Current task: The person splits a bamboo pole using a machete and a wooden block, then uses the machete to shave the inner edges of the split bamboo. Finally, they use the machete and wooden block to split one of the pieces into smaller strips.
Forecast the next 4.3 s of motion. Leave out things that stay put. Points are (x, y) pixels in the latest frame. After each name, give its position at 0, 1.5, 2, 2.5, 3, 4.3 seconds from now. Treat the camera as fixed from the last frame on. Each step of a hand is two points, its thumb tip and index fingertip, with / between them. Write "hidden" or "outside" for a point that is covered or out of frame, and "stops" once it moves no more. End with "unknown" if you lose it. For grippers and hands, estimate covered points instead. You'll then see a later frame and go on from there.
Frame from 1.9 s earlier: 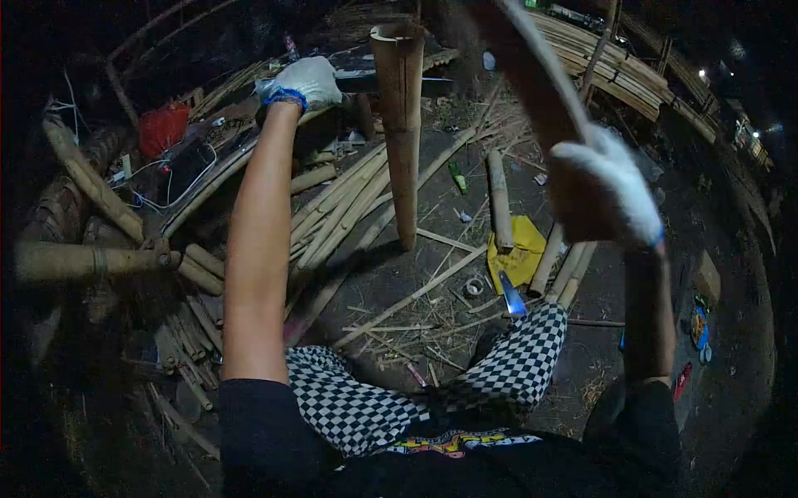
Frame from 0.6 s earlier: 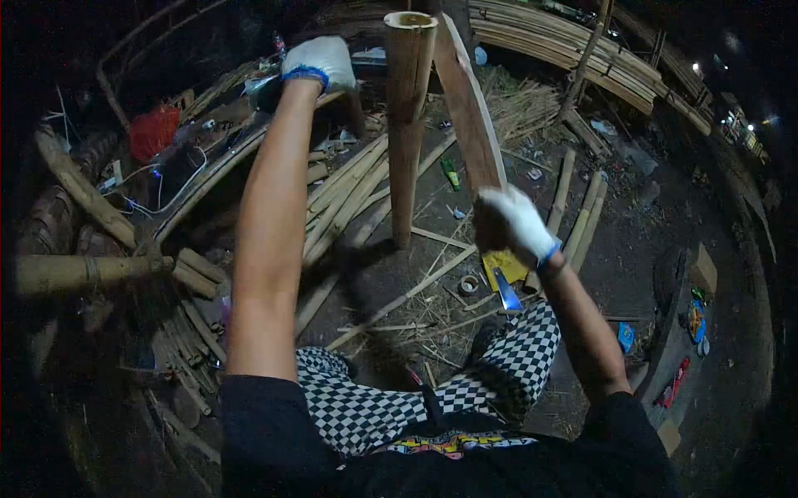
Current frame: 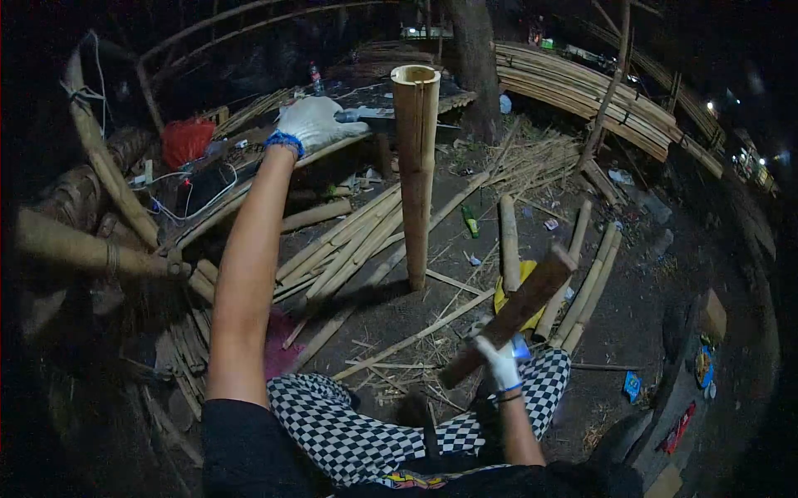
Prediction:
thick hollow bamboo pole: (416, 177) (407, 178) (408, 179) (403, 173) (396, 175) (423, 166)
long wooden block: (511, 316) (448, 358) (465, 343) (452, 369) (463, 346) (474, 35)
machete with black handle: (380, 124) (372, 119) (369, 120) (364, 111) (353, 115) (401, 102)
left hand: (367, 129)/(333, 129) (364, 124)/(318, 122) (358, 140)/(326, 124) (350, 128)/(322, 110) (336, 131)/(316, 129) (394, 113)/(365, 96)
right hand: (475, 343)/(482, 330) (439, 362)/(441, 363) (457, 357)/(462, 347) (445, 363)/(442, 364) (449, 362)/(447, 361) (468, 67)/(477, 49)

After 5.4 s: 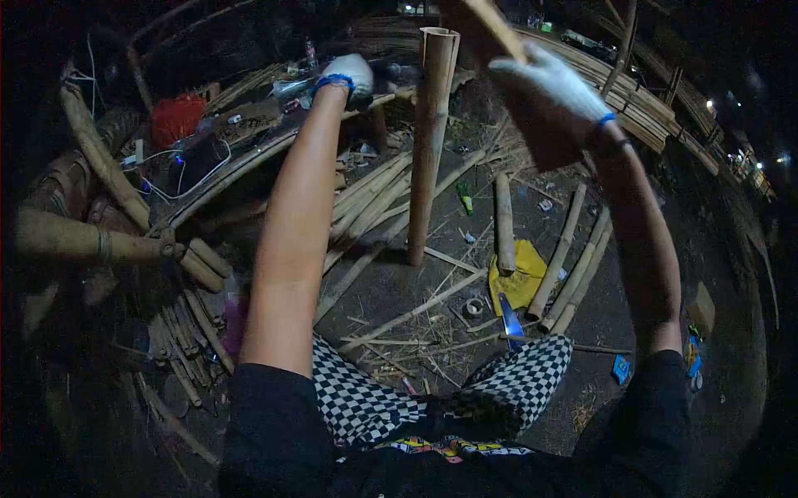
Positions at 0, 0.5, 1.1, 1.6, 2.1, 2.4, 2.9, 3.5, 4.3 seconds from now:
long wooden block: (509, 68) (455, 85) (535, 10) (443, 95) (460, 69) (483, 70) (438, 114) (500, 45) (437, 87)
machete with black handle: hidden hidden (399, 104) hidden hidden hidden (393, 139) (391, 129) (386, 132)
left hand: (384, 86)/(361, 80) (394, 97)/(362, 81) (390, 110)/(359, 106) (377, 121)/(358, 91) (380, 125)/(347, 104) (384, 123)/(369, 76) (381, 141)/(353, 116) (380, 134)/(353, 108) (378, 151)/(347, 133)
right hand: (493, 68)/(504, 64) (461, 106)/(472, 90) outside (449, 106)/(464, 97) (478, 106)/(490, 90) (474, 87)/(487, 70) (452, 146)/(461, 124) (499, 43)/(514, 19) (455, 126)/(466, 97)

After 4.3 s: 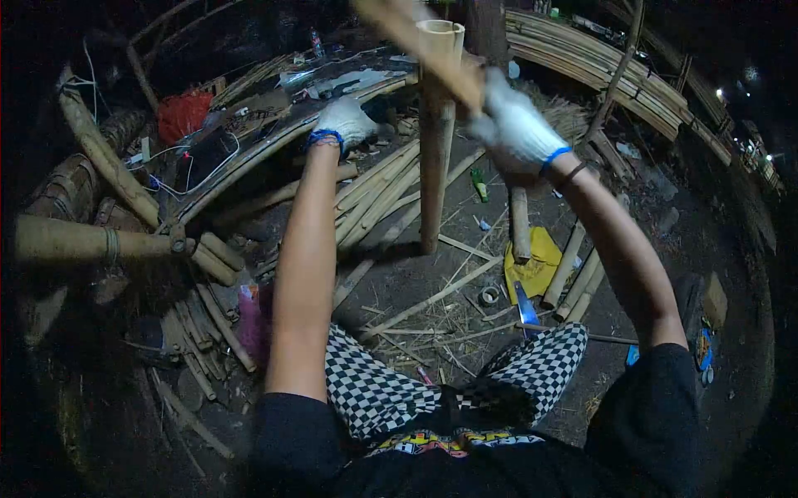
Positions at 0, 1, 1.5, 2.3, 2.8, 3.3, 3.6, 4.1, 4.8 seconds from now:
long wooden block: (451, 72) (514, 119) (571, 101) (694, 78) (636, 106) (522, 118) (501, 227) (469, 332) (464, 300)
machete with black handle: (399, 118) (411, 112) (417, 122) (415, 122) (415, 124) (411, 126) (401, 121) (389, 111) (390, 107)
left hand: (392, 138)/(359, 120) (388, 124)/(369, 115) (389, 120)/(378, 108) (391, 117)/(374, 101) (393, 118)/(373, 106) (380, 119)/(365, 106) (367, 121)/(356, 113) (362, 124)/(348, 118) (356, 120)/(338, 117)
right hand: (472, 112)/(482, 81) (542, 152)/(544, 126) unknown

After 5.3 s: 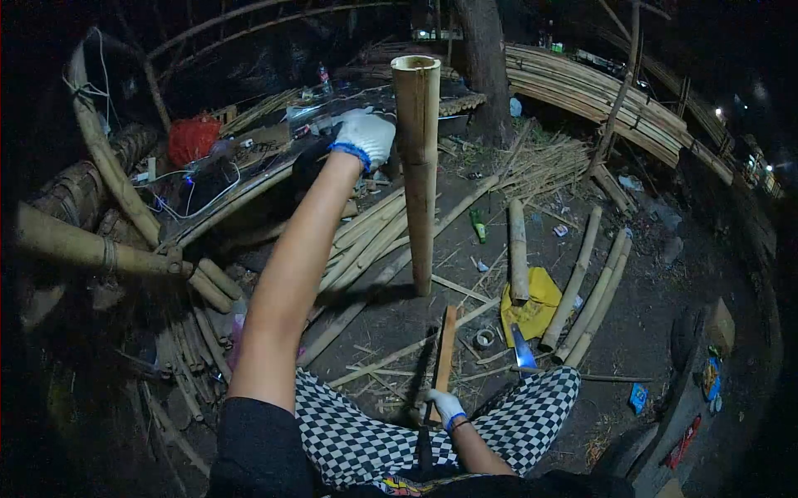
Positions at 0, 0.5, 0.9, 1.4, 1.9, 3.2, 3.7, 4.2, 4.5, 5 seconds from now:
thick hollow bamboo pole: (420, 174) (424, 176) (419, 181) (397, 185) (395, 183) (388, 198) (402, 198) (435, 183) (433, 184) (409, 188)
long wooden block: (443, 361) (432, 363) (429, 364) (424, 364) (428, 361) (435, 370) (432, 368) (436, 368) stops
machete with black handle: (398, 134) (445, 128) (431, 127) (400, 120) (396, 127) (386, 156) (394, 148) (402, 141) (399, 152) (408, 138)
left hand: (380, 144)/(374, 139) (418, 101)/(402, 60) (418, 70)/(384, 67) (375, 68)/(340, 70) (376, 75)/(345, 77) (350, 96)/(330, 106) (380, 83)/(364, 77) (431, 100)/(427, 71) (455, 85)/(424, 73) (398, 63)/(382, 53)
right hand: (426, 393)/(425, 395) (421, 391)/(422, 398) (413, 394)/(414, 399) (408, 393)/(408, 396) (410, 391)/(411, 395) (418, 390)/(418, 394) stops

